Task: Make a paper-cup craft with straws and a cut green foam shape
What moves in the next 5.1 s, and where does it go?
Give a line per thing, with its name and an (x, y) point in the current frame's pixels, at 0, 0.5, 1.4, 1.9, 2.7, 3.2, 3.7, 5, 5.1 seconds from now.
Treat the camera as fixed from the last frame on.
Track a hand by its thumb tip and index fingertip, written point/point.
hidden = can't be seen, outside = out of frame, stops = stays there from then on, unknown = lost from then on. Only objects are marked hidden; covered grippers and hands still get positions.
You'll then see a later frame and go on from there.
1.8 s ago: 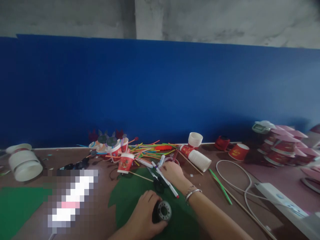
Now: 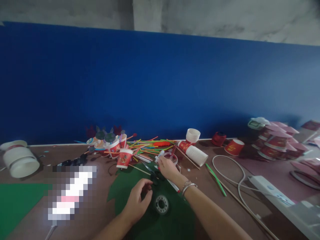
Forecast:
white marker with purple tip: hidden hidden (176, 173) (162, 171) (153, 185) (150, 184) (147, 190) (157, 179) (160, 179)
left hand: (150, 191)/(153, 186) (150, 192)/(155, 190) (162, 222)/(169, 202) (162, 223)/(168, 204) (164, 224)/(168, 205) (163, 224)/(167, 205) (164, 224)/(168, 207) (163, 221)/(167, 206) (162, 221)/(167, 206)
right hand: (159, 160)/(158, 163) (162, 165)/(159, 154) (167, 166)/(162, 162) (161, 165)/(155, 174) (151, 192)/(154, 196) (148, 191)/(153, 195) (146, 198)/(151, 198) (155, 185)/(156, 189) (156, 183)/(158, 188)

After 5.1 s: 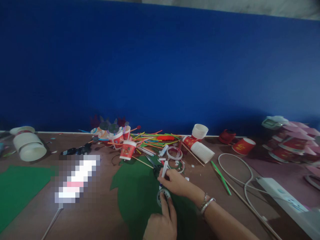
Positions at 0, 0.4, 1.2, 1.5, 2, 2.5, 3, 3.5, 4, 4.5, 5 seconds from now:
black spool with grey perforated core: (163, 197) (162, 197) (166, 196) (166, 198) (164, 201) (166, 198) (165, 201) (165, 200) (164, 199) (162, 198) (149, 188)
white marker with purple tip: (163, 173) (178, 182) (189, 219) (187, 226) outside (161, 233) (165, 236) (188, 220) (194, 193) (180, 197) (180, 198)
left hand: (164, 213)/(169, 200) (161, 211)/(168, 196) (162, 206)/(167, 203) (160, 203)/(165, 204) (157, 200)/(164, 205) (158, 203)/(164, 205) (158, 201)/(165, 205) (157, 200)/(165, 205) (158, 202)/(168, 204) (162, 212)/(160, 192) (149, 198)/(151, 184)
right hand: (159, 177)/(160, 182) (171, 183)/(172, 189) (178, 211)/(177, 215) (178, 216)/(176, 220) (163, 223)/(160, 228) (161, 215)/(156, 220) (163, 218)/(160, 225) (179, 215)/(176, 218) (184, 192)/(183, 196) (173, 190)/(167, 188) (173, 191)/(168, 189)

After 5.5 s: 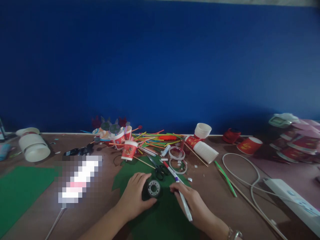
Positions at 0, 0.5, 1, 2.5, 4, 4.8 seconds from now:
white marker with purple tip: (183, 201) (184, 200) (185, 201) (170, 185) (162, 197) (173, 169)
left hand: (152, 200)/(153, 178) (152, 200)/(155, 184) stops
right hand: (177, 194)/(171, 191) (177, 195)/(170, 191) (177, 194)/(170, 191) (162, 182)/(166, 188) (157, 194)/(156, 194) (170, 163)/(168, 166)

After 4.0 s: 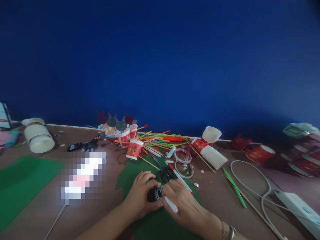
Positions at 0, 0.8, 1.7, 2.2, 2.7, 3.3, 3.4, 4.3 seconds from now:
black spool with grey perforated core: (156, 194) (159, 194) (151, 187) stops
white marker with purple tip: (169, 201) (180, 173) (182, 178) (182, 178) (181, 178) (169, 184) (170, 184) (165, 181)
left hand: (159, 203)/(160, 187) (160, 206)/(161, 187) (152, 194)/(154, 180) (151, 196)/(155, 181) stops
right hand: (163, 197)/(161, 197) (178, 167)/(176, 170) (176, 173)/(174, 177) (175, 174)/(174, 177) (175, 174)/(173, 178) (161, 181)/(162, 188) (162, 181)/(163, 187) (158, 181)/(159, 186)

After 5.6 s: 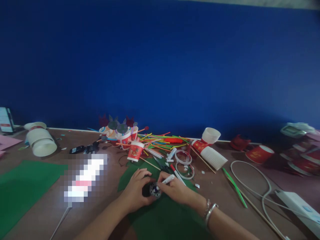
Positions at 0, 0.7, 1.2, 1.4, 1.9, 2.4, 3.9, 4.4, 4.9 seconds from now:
black spool with grey perforated core: (153, 191) (144, 176) (144, 172) (142, 171) (144, 172) stops
white marker with purple tip: (166, 181) (179, 191) (175, 184) (174, 181) (175, 177) (177, 186) (173, 185) (173, 184) (175, 185)
left hand: (154, 199)/(156, 183) (146, 177)/(145, 170) (147, 172)/(145, 170) (143, 170)/(141, 167) (144, 172)/(143, 168) stops
right hand: (159, 184)/(160, 187) (171, 186)/(166, 186) (169, 179)/(162, 181) (167, 177)/(162, 181) (171, 173)/(164, 174) (165, 182)/(171, 188) (162, 181)/(167, 187) (162, 179)/(167, 185) (166, 181)/(170, 187)

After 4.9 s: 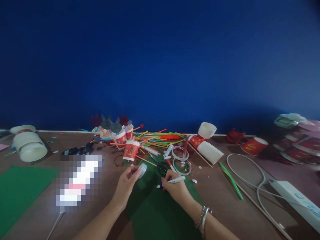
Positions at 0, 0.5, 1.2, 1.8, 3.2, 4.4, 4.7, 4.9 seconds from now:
left hand: (141, 169)/(141, 167) (141, 169)/(141, 168) (141, 169)/(141, 168) (140, 169)/(141, 168) (140, 169)/(140, 168) (139, 175)/(136, 166) (140, 174)/(136, 163) (140, 175)/(137, 163)

